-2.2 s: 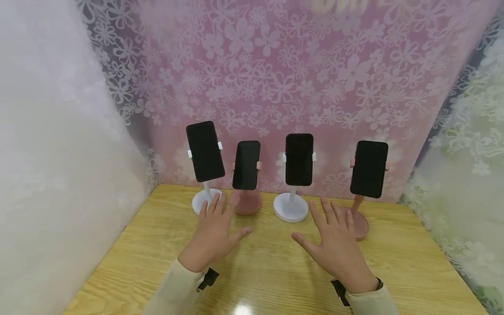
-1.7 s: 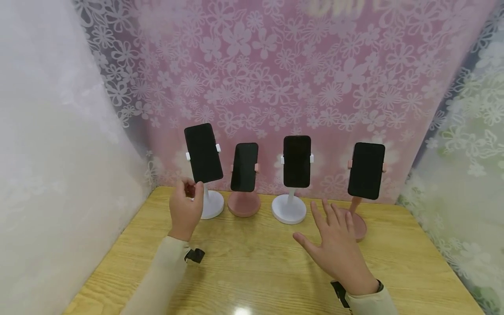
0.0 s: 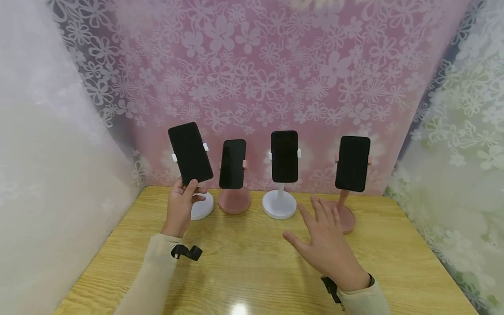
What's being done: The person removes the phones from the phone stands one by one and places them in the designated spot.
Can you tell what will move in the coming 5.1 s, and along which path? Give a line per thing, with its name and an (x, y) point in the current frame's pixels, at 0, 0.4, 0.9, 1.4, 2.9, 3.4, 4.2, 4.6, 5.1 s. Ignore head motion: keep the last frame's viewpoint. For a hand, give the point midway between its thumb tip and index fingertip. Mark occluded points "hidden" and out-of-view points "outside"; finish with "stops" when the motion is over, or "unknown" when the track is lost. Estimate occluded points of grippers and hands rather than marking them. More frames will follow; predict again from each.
large black smartphone: (191, 153) (188, 159) (178, 170) (231, 189) (282, 224) (280, 223) (277, 213) stops
white phone stand: (202, 200) (197, 207) (183, 231) (219, 252) (259, 270) (260, 269) (259, 258) (253, 251) (252, 250)
left hand: (202, 175) (200, 180) (197, 193) (234, 219) (258, 209) (265, 214) stops
right hand: (296, 217) (297, 216) (296, 216) (300, 214) (319, 210) (307, 223) (299, 215) (299, 212) (299, 208)

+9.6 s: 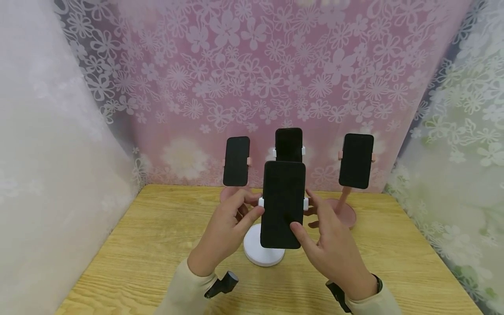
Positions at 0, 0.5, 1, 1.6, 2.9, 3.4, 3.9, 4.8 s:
large black smartphone: (283, 205) (282, 205) (282, 205) (280, 206) (280, 206) (280, 206) (279, 214) (279, 221)
right hand: (302, 205) (303, 204) (304, 203) (305, 195) (293, 177) (282, 173) (270, 174) (268, 173)

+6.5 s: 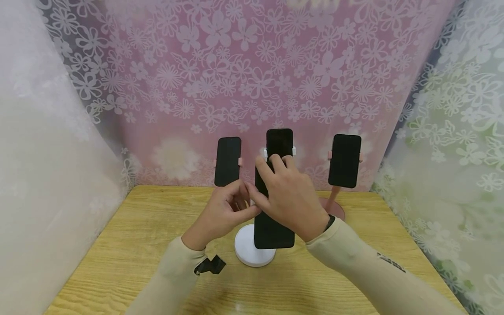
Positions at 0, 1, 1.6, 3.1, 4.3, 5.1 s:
large black smartphone: (273, 222) (276, 221) (276, 222) (279, 220) (276, 222) (273, 210)
right hand: (259, 173) (261, 176) (261, 176) (262, 178) (261, 180) (262, 188)

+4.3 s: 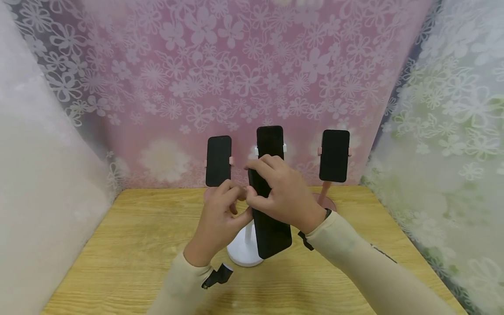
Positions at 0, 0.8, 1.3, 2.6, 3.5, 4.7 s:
large black smartphone: (269, 220) (266, 209) (288, 255) (353, 272) (348, 262) (347, 261)
right hand: (252, 179) (254, 187) (280, 245) (338, 238) (323, 230) (325, 232)

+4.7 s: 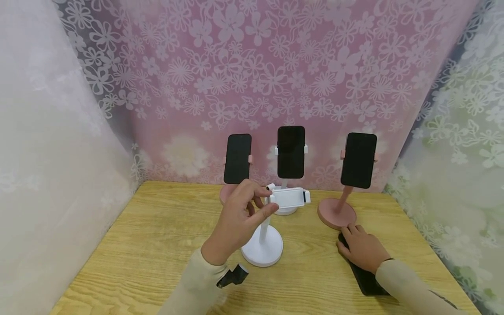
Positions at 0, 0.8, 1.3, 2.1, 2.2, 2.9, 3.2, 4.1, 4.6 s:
large black smartphone: (365, 271) (371, 266) (377, 261) stops
white phone stand: (264, 230) (267, 230) (269, 227) (270, 227) (270, 227) (271, 228) (264, 232) (194, 214) (181, 183)
left hand: (279, 203) (280, 202) (279, 203) (279, 201) (279, 200) (283, 198) (271, 201) (179, 174) (168, 147)
right hand: (343, 238) (323, 205) (315, 217) (320, 199) (319, 200) (317, 203) (317, 204) (313, 208) (312, 209)

